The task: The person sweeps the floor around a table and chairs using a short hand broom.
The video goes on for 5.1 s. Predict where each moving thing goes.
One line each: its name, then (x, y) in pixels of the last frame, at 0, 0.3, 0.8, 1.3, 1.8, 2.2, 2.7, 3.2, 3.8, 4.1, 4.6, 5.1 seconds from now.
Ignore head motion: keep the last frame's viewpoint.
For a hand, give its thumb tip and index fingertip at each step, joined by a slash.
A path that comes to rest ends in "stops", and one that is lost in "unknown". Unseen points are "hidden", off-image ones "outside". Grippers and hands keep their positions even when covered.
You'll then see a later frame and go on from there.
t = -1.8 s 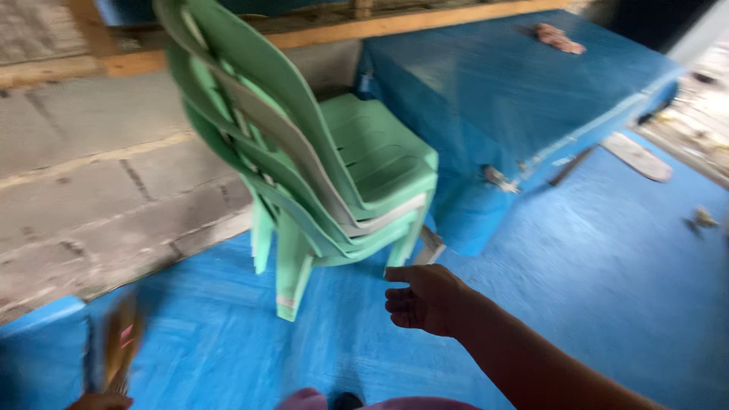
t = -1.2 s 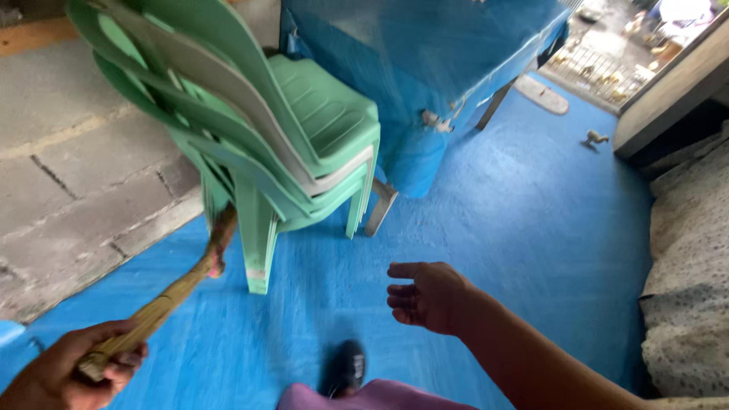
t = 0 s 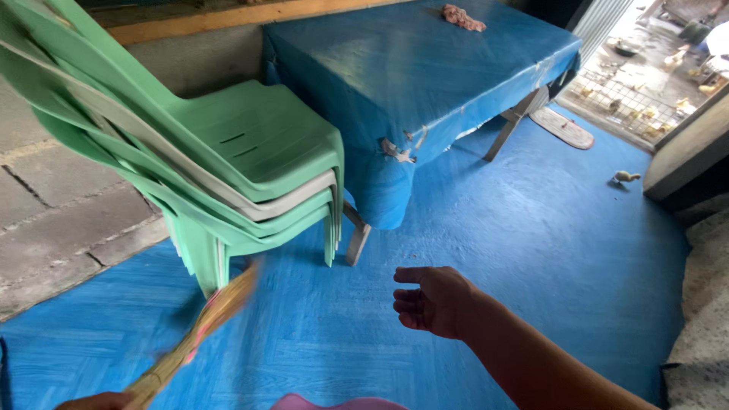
short straw hand broom: (194, 336) (253, 350) (231, 356) (261, 381) (217, 405) (326, 404) (342, 350) (321, 303) (297, 266) (274, 268) (350, 269) (332, 289)
left hand: (161, 372)/(174, 384) (249, 334)/(254, 335) (153, 407)/outside (249, 375)/(258, 382) outside (335, 374)/(327, 381) (312, 392)/(319, 402) (279, 325)/(290, 338) (276, 266)/(280, 284) (261, 297)/(255, 303) (312, 285)/(316, 285) (342, 299)/(342, 310)
right hand: (398, 274)/(400, 283) (452, 299)/(453, 312) (414, 302)/(416, 309) (433, 346)/(432, 355) (447, 358)/(443, 365) (555, 342)/(550, 349) (520, 305)/(512, 315) (463, 251)/(464, 257) (464, 231)/(466, 242) (450, 221)/(451, 232) (498, 222)/(497, 232) (581, 229)/(577, 238)

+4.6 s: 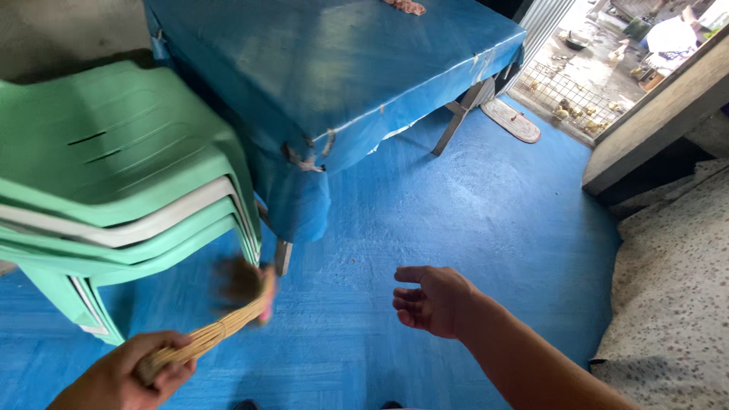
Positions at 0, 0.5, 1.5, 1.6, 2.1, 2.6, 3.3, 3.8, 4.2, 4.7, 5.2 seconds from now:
short straw hand broom: (230, 322) (217, 341) (286, 370) (290, 376) (344, 350) outside outside (502, 346) (405, 348) (447, 287) (388, 222)
left hand: (167, 354)/(179, 350) (229, 354)/(232, 364) outside/(274, 403) (297, 394)/(300, 381) outside outside outside (469, 361)/(477, 374) (395, 386)/(395, 397) (426, 296)/(428, 307) (411, 256)/(400, 254)
right hand: (397, 272)/(399, 282) (497, 274)/(494, 282) (510, 292)/(505, 301) (516, 296)/(510, 305) (497, 309)/(492, 318) (490, 358)/(485, 367) (529, 344)/(520, 351) (590, 298)/(585, 304) (562, 278)/(553, 285) (573, 248)/(564, 256) (548, 221)/(542, 231)

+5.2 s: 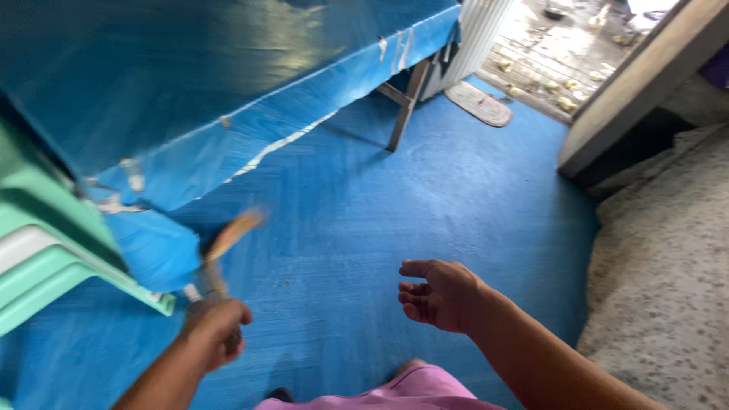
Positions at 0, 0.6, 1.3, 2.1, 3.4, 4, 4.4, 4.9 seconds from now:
short straw hand broom: (218, 273) (328, 230) (343, 201) (322, 183) (305, 140) (387, 159) (360, 152) (393, 198)
left hand: (250, 315)/(237, 313) (288, 276)/(296, 297) (318, 230)/(319, 242) (289, 197)/(292, 210) (305, 163)/(296, 165) (373, 160)/(370, 169) (350, 171)/(345, 181) (400, 205)/(398, 214)
right hand: (404, 266)/(403, 276) (437, 177)/(439, 186) (454, 153)/(454, 162) (427, 117)/(426, 127) (436, 100)/(434, 111) (505, 115)/(502, 125) (488, 108)/(485, 118) (508, 126)/(506, 135)

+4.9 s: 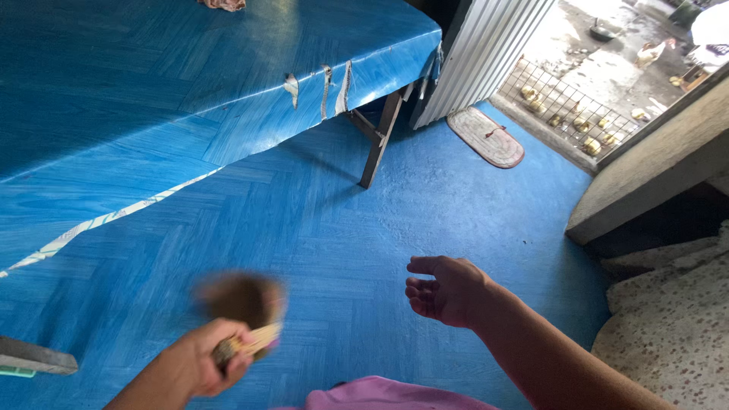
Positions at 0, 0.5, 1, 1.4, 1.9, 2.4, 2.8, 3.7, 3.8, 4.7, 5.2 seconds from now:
short straw hand broom: (248, 325) (201, 285) (271, 333) (247, 261) (115, 285) (228, 193) (183, 223) (309, 181) (319, 227) (371, 262) outside
left hand: (253, 339)/(250, 351) (181, 321)/(180, 327) (267, 359)/(258, 371) (198, 303)/(198, 310) (150, 260)/(157, 274) (151, 229)/(157, 249) (174, 203)/(172, 206) (264, 196)/(266, 197) (271, 222)/(262, 223) (353, 275)/(350, 270) outside
right hand: (412, 263)/(411, 273) (370, 257)/(368, 267) (381, 262)/(377, 272) (377, 245)/(376, 255) (380, 212)/(381, 221) (317, 156)/(320, 167) (333, 159)/(334, 169) (371, 230)/(365, 240) (383, 269)/(374, 276) outside outside

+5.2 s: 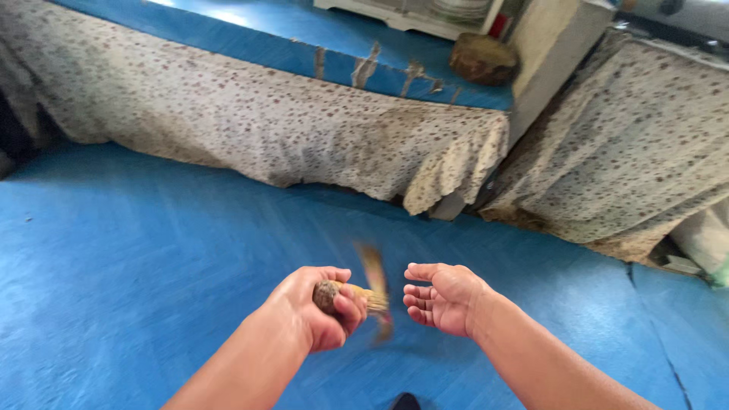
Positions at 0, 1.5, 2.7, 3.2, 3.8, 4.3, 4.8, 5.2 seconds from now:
short straw hand broom: (364, 298) (317, 221) (296, 169) (368, 157) (233, 193) (282, 157) (136, 198) (146, 107)
left hand: (347, 274)/(349, 292) (305, 207)/(305, 219) (295, 164)/(294, 175) (359, 148)/(364, 161) (228, 196)/(225, 206) (247, 150)/(269, 162) (141, 202)/(137, 213) (182, 106)/(198, 120)
right hand: (411, 267)/(407, 279) (459, 203)/(454, 215) (458, 151)/(455, 161) (404, 131)/(404, 139) (387, 129)/(387, 140) (319, 124)/(321, 134) (285, 126)/(288, 136) (180, 91)/(184, 133)

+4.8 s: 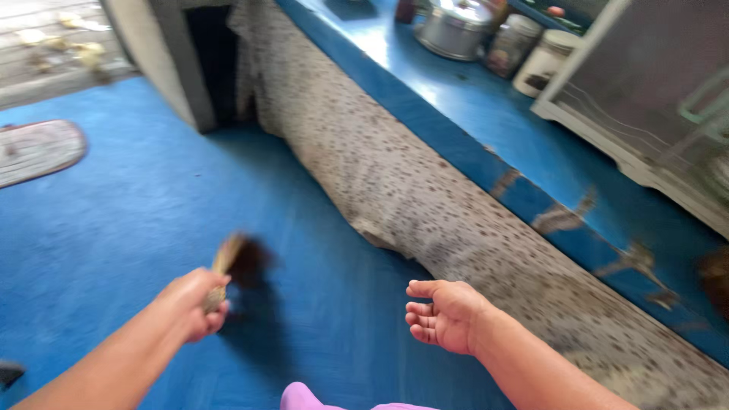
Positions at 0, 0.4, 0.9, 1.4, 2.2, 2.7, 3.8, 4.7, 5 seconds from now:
short straw hand broom: (228, 269) (271, 220) (410, 239) (282, 202) outside (166, 356) (115, 398) outside outside
left hand: (228, 277)/(219, 285) (309, 228)/(318, 246) (236, 196)/(230, 221) (151, 300)/(152, 339) outside outside outside outside outside
right hand: (414, 285)/(410, 295) (314, 219)/(287, 273) (402, 224)/(407, 231) (307, 203)/(310, 214) (291, 370)/(275, 395) (182, 402)/(199, 376) outside/(141, 401) outside outside

